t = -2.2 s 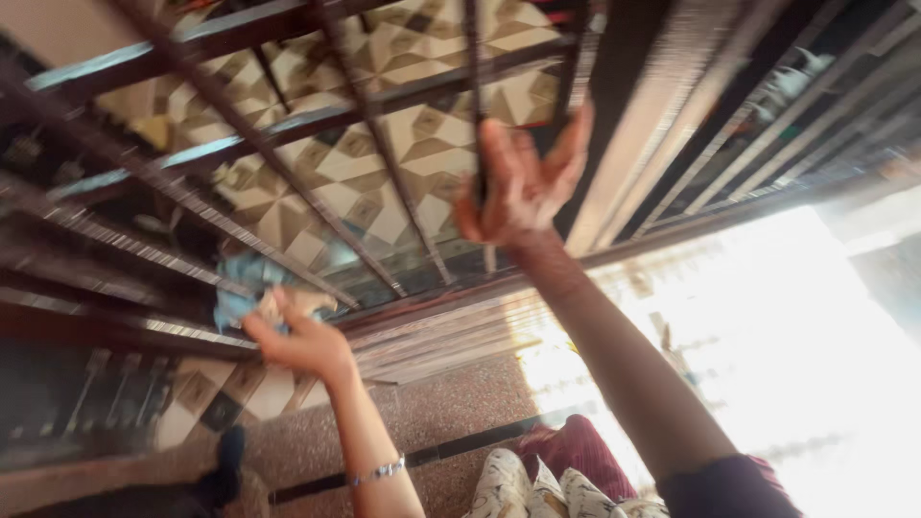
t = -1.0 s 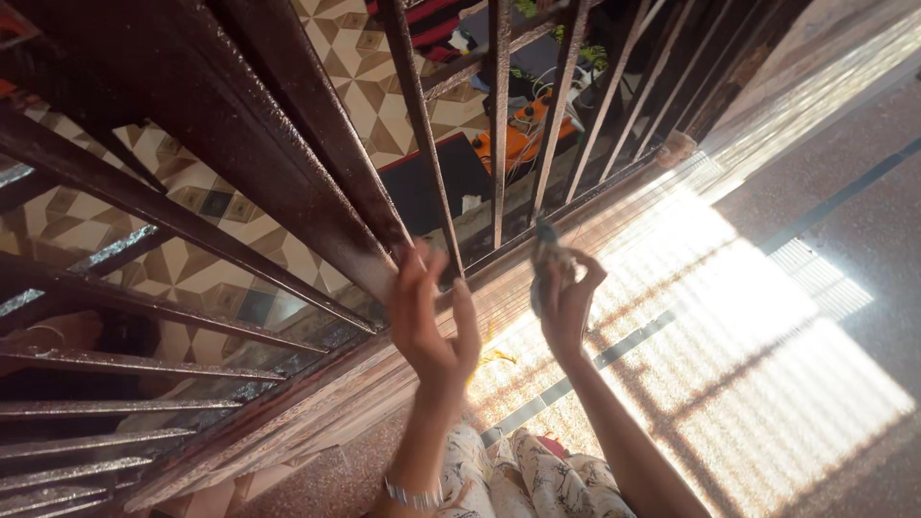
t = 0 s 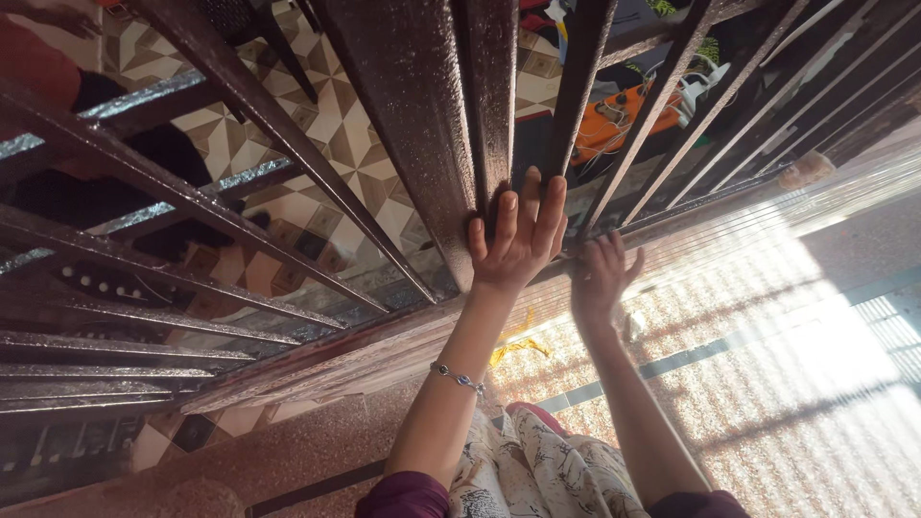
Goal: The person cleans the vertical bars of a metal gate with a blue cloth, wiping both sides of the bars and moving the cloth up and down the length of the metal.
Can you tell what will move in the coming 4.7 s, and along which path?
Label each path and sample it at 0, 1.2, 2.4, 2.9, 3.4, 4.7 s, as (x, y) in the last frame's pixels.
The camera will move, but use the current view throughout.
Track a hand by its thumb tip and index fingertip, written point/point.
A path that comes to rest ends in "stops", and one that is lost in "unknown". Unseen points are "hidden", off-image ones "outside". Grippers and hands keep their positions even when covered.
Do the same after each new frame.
blue and beige cleaning cloth: (580, 255) (552, 270) (707, 223) (667, 224) (560, 263) (627, 127)
right hand: (580, 254)/(578, 245) (545, 279)/(552, 256) (710, 203)/(711, 206) (670, 223)/(671, 215) (548, 269)/(546, 264) (631, 117)/(618, 118)

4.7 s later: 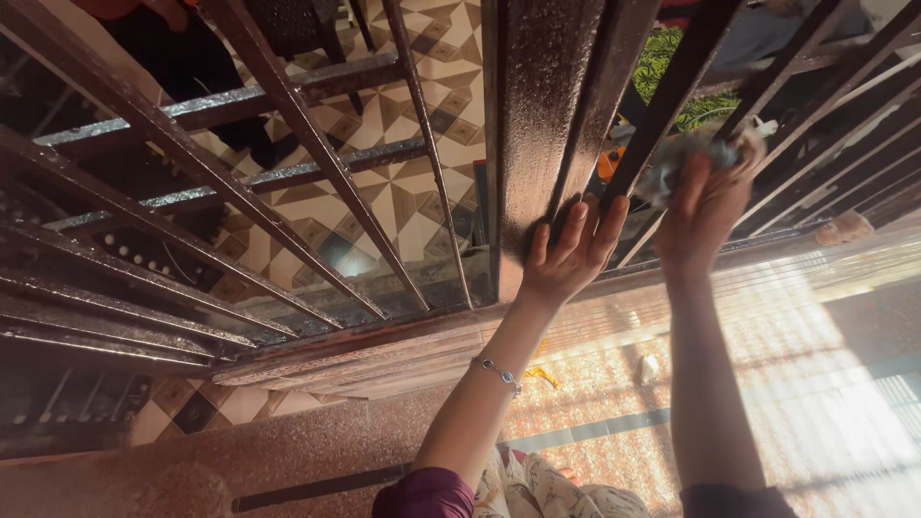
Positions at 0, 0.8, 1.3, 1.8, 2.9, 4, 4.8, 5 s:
blue and beige cleaning cloth: (691, 161) (720, 162) (694, 149) (683, 163) (718, 252) (691, 228) (866, 114) (860, 111)
right hand: (697, 152)/(683, 152) (704, 170)/(791, 171) (719, 152)/(777, 126) (712, 149)/(696, 151) (746, 267)/(746, 240) (704, 209)/(694, 215) (898, 128)/outside (872, 125)/(888, 100)

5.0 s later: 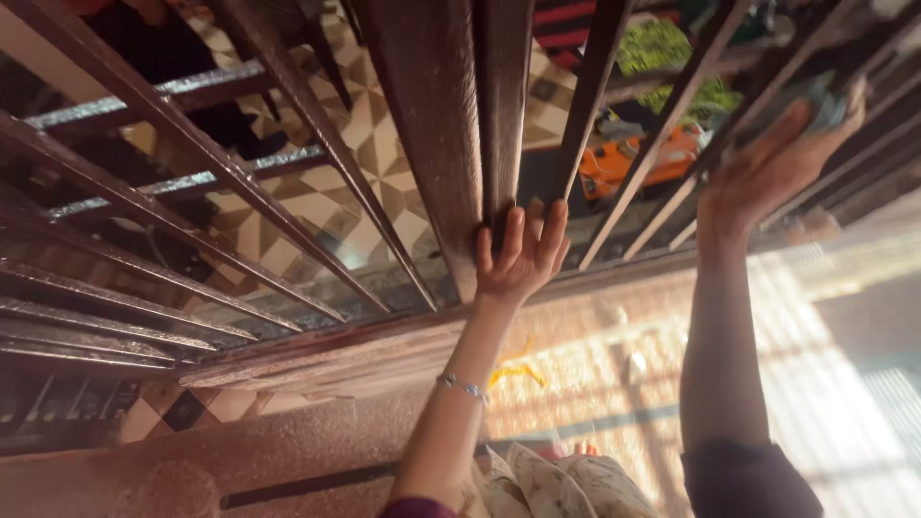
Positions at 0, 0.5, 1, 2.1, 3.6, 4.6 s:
blue and beige cleaning cloth: (799, 108) (674, 252) (818, 132) (747, 236) (778, 252) (497, 201)
left hand: (566, 238)/(561, 209) (553, 255)/(554, 241) (666, 235)/(658, 213) (642, 202)/(665, 184) (586, 260)/(608, 252) (460, 268)/(441, 230)
right hand: (809, 122)/(825, 98) (677, 239)/(682, 239) (855, 137)/(875, 114) (746, 230)/(765, 220) (779, 243)/(802, 234) (481, 225)/(445, 227)

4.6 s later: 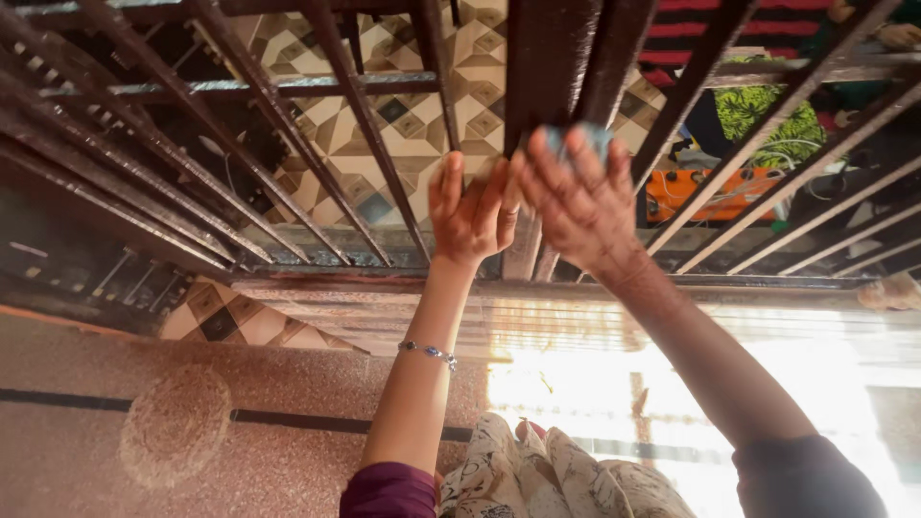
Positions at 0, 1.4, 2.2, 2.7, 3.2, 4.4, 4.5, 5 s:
blue and beige cleaning cloth: (573, 142) (554, 277) (517, 274) (532, 272) (522, 263) (550, 226) (542, 192) (495, 144)
left hand: (513, 202)/(506, 157) (514, 193)/(525, 176) (477, 201)/(478, 182) (482, 214)/(486, 199) (477, 214)/(479, 200) (472, 213)/(470, 204) stops
right hand: (547, 168)/(512, 153) (545, 299)/(518, 289) (524, 274)/(524, 256) (526, 278)/(530, 254) (519, 268)/(518, 257) (571, 248)/(563, 215) (556, 196)/(560, 173) (487, 165)/(506, 117)

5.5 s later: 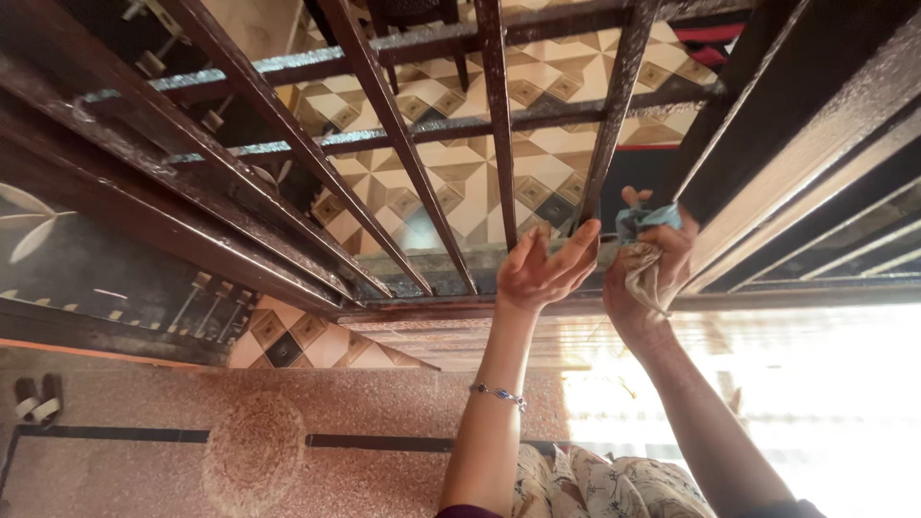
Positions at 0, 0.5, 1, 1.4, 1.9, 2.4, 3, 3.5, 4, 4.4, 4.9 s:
blue and beige cleaning cloth: (643, 242) (658, 213) (619, 283) (631, 294) (669, 191) (599, 196) (599, 251) (596, 255) (620, 203) (597, 195) (562, 277)
left hand: (593, 249)/(593, 231) (590, 250)/(588, 233) (588, 246)/(583, 235) (589, 244)/(589, 239) (561, 208)/(562, 188) (574, 223)/(566, 207) (567, 222)/(547, 218) (564, 220)/(545, 222) (566, 227)/(551, 209) (565, 222)/(553, 206) (555, 215)/(558, 209)
right hand: (631, 220)/(652, 223) (644, 197)/(667, 203) (600, 270)/(622, 272) (627, 299)/(633, 289) (662, 186)/(667, 182) (589, 181)/(608, 183) (586, 265)/(594, 244) (589, 254)/(590, 247) (627, 214)/(633, 190) (594, 166)/(625, 154) (555, 272)/(570, 253)

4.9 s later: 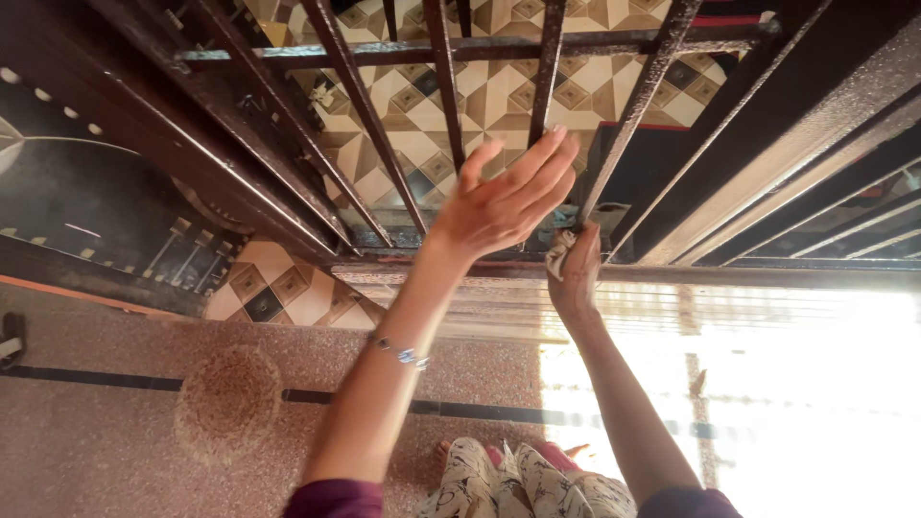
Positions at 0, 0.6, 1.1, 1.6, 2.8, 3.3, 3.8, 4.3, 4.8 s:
blue and beige cleaning cloth: (563, 248) (551, 133) (534, 228) (551, 148) (526, 130) (514, 236) (548, 125) (519, 234) (516, 251)
left hand: (563, 177)/(568, 170) (510, 167)/(497, 146) (498, 166)/(492, 137) (505, 166)/(494, 141) (442, 153)/(449, 120) (451, 157)/(469, 117) (462, 170)/(474, 126) (454, 160)/(474, 121) (447, 155)/(467, 120)
right hand: (556, 242)/(574, 223) (553, 115)/(567, 86) (520, 212)/(539, 194) (555, 147)/(564, 100) (526, 132)/(563, 92) (513, 213)/(524, 200) (552, 113)/(562, 89) (512, 205)/(515, 214) (512, 242)/(541, 229)

